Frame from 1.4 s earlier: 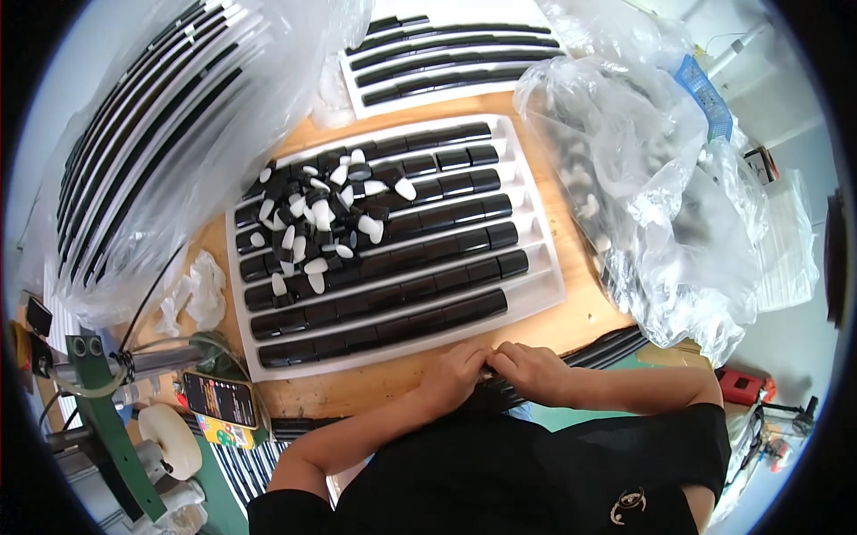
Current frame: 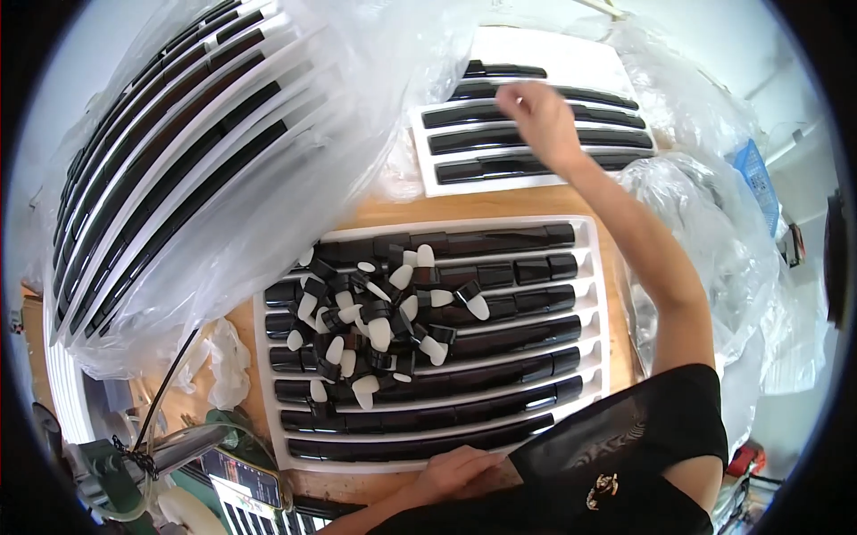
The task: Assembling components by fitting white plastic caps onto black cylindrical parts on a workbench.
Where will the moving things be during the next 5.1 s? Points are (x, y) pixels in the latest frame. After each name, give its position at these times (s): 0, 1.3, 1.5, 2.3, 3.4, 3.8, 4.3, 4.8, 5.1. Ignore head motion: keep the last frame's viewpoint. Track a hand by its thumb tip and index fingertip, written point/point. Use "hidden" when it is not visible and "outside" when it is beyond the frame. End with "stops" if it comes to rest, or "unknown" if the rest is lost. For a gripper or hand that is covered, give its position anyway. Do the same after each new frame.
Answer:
glossy black plastic cover: (569, 389) (569, 389) (571, 390) (590, 464) (520, 484) (517, 478) (536, 464) (635, 295) (577, 126)
left hand: (491, 472)/(499, 456) (520, 472)/(523, 464) (512, 474)/(515, 464) (510, 469)/(518, 461) (510, 471)/(512, 461) (512, 473)/(514, 464) (515, 480)/(515, 464) (495, 480)/(501, 472) (485, 472)/(496, 463)
right hand: (501, 97)/(508, 90) (569, 384)/(584, 375) (573, 384)/(584, 379) (596, 455)/(595, 442) (527, 479)/(526, 470) (529, 474)/(527, 469) (537, 461)/(535, 442) (638, 289)/(639, 273) (579, 116)/(595, 122)

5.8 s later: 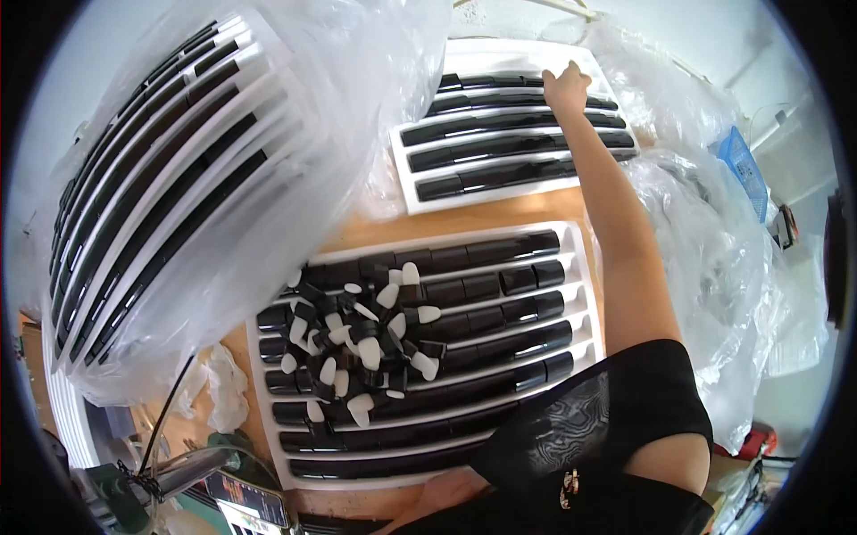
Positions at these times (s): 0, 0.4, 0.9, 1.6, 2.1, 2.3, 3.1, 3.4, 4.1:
glossy black plastic cover: (558, 365) (558, 365) (562, 370) (558, 479) (527, 498) (518, 495) (507, 487) (515, 485) (580, 78)
left hand: (480, 486)/(489, 481) (488, 486)/(499, 477) (415, 382)/(404, 365) (512, 484)/(525, 471) (500, 481)/(511, 463) (503, 481)/(514, 463) (499, 486)/(510, 470) (501, 483)/(512, 468) (396, 375)/(413, 351)
right hand: (546, 70)/(570, 67) (560, 316)/(563, 305) (566, 377)/(571, 354) (562, 482)/(573, 467) (534, 496)/(535, 487) (525, 496)/(523, 487) (521, 492)/(518, 487) (523, 489)/(516, 480) (585, 77)/(589, 81)

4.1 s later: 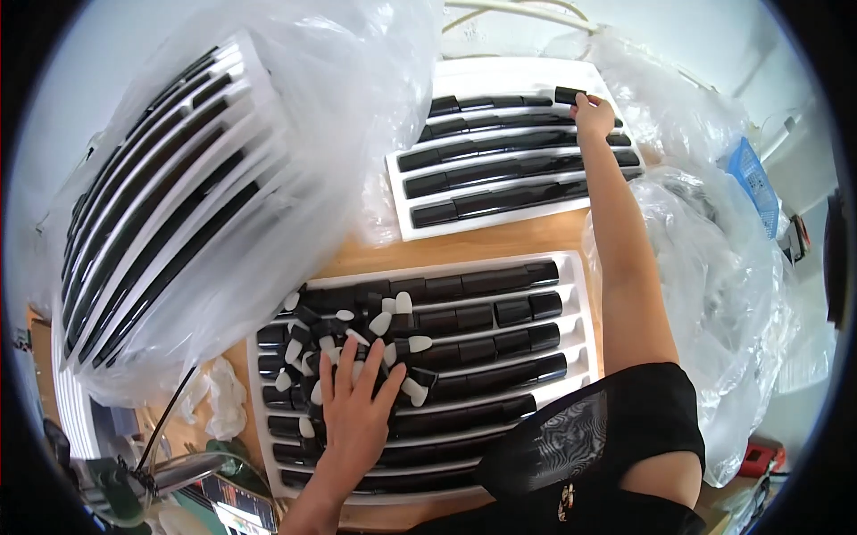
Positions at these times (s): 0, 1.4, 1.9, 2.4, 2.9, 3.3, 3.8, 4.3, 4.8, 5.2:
glossy black plastic cover: (569, 95) (567, 115) hidden hidden hidden hidden hidden hidden hidden hidden
glossy black plastic cover: (552, 366) (549, 355) (540, 465) (506, 504) (503, 503) (498, 506) (489, 513) stops
glossy black plastic cover: (545, 336) (545, 336) (545, 336) (545, 336) (545, 336) (545, 336) (545, 336) (559, 340) (497, 497) (468, 511)
white-tipped black insert: hidden (429, 381) (429, 381) (429, 381) (429, 381) (429, 381) (445, 419) (461, 454) (462, 499) (453, 502)
left hand: (381, 392)/(397, 370) (484, 504)/(495, 493) (486, 501)/(489, 488) (487, 501)/(489, 489) (487, 508)/(489, 497) (482, 509)/(481, 504) (438, 378)/(459, 352) (442, 441)/(470, 425) (458, 507)/(450, 491) (446, 504)/(445, 496)
right hand: (577, 93)/(582, 97) (546, 361)/(560, 340) (535, 475)/(544, 440) (509, 504)/(506, 496) (512, 501)/(506, 492) (512, 502)/(497, 497) (567, 333)/(575, 327) (563, 342)/(580, 324) (503, 501)/(503, 488) (472, 517)/(470, 506)

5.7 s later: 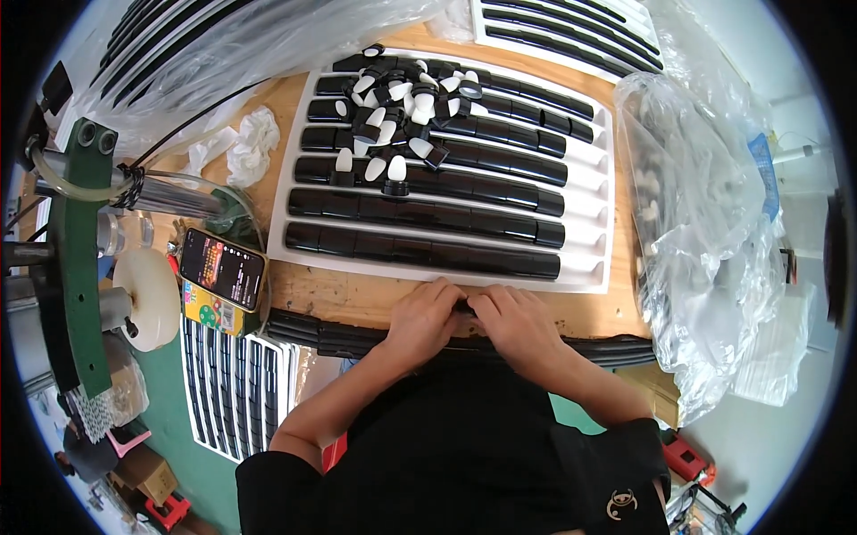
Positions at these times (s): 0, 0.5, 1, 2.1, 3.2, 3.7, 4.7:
glossy black plastic cover: (465, 308) (478, 308) (491, 309) stops
glossy black plastic cover: (581, 131) (581, 131) (585, 138) (449, 306) (453, 323) stops
glossy black plastic cover: (581, 108) (581, 108) (581, 108) (581, 108) (581, 108) (573, 112) (434, 260)
white-tipped black insert: (427, 151) (427, 151) (427, 151) (427, 151) (427, 151) (424, 198) (418, 294)
left hand: (456, 313)/(461, 298) (455, 317)/(463, 307) (455, 290)/(460, 254) (436, 311)/(445, 292) (442, 332)/(453, 307) (438, 175)/(431, 158) (420, 303)/(418, 287)
right hand: (478, 322)/(478, 304) (472, 323)/(471, 315) (593, 126)/(606, 141) (451, 323)/(453, 302) (536, 160)/(535, 151) (582, 101)/(598, 118) (442, 271)/(424, 245)

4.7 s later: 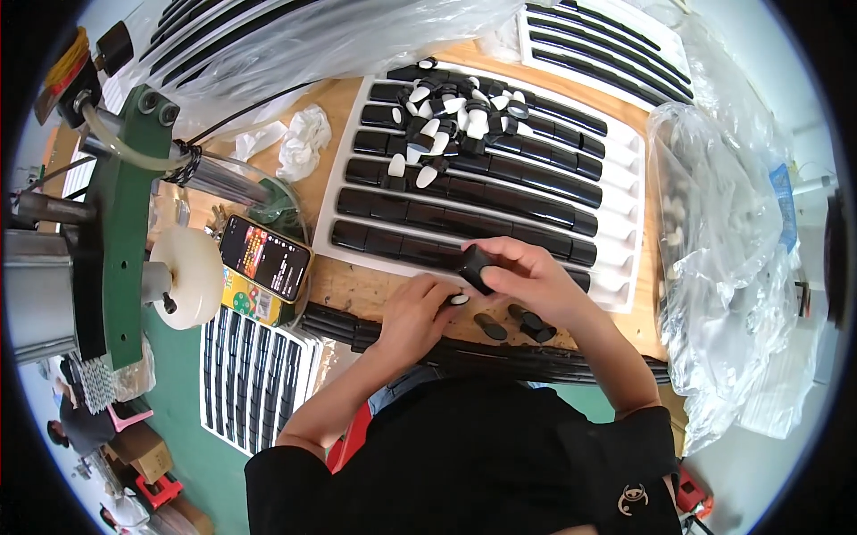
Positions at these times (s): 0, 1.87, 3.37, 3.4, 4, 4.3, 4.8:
bunch of assembled black pieces: hidden hidden (615, 71) (608, 61) (577, 17) (599, 21) (593, 22)
left hand: (455, 309)/(454, 294) (446, 323)/(453, 311) (400, 290)/(399, 282) (391, 284)/(392, 278) (413, 308)/(407, 301) (414, 310)/(407, 305) (419, 312)/(411, 309)
right hand: (484, 278)/(467, 253) (474, 326)/(468, 313) (645, 52)/(642, 58) (642, 43)/(641, 49) outside/(592, 5) outside/(612, 13) outside/(616, 8)

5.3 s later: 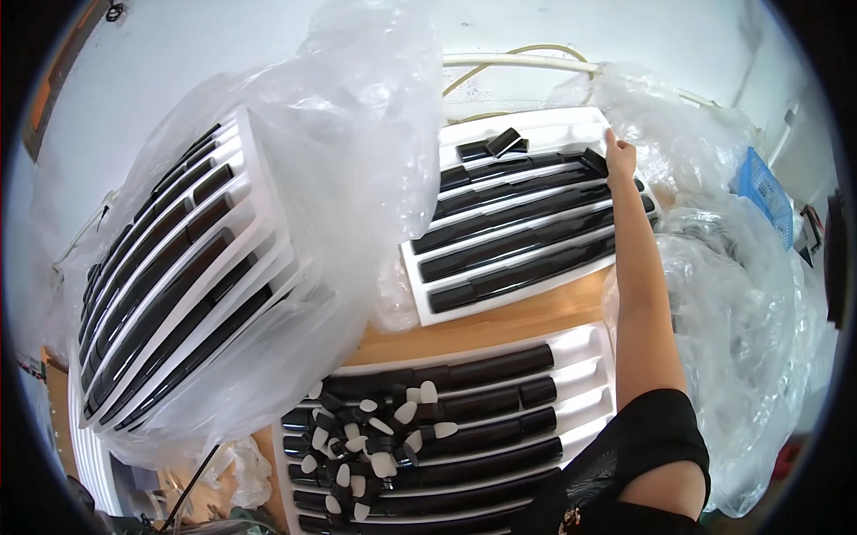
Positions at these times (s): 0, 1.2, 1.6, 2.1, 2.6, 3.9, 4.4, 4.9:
bunch of assembled black pieces: (495, 144) (481, 146) (480, 148) (480, 148) (491, 149) (448, 168) stops
left hand: outside outside outside outside outside outside outside (384, 525)/(369, 518)
right hand: (606, 129)/(617, 141) (480, 152)/(506, 119) (589, 131)/(618, 124) (585, 143)/(599, 137) (510, 147)/(506, 138) (520, 186)/(521, 185) (551, 457)/(545, 444) (504, 486)/(501, 474)

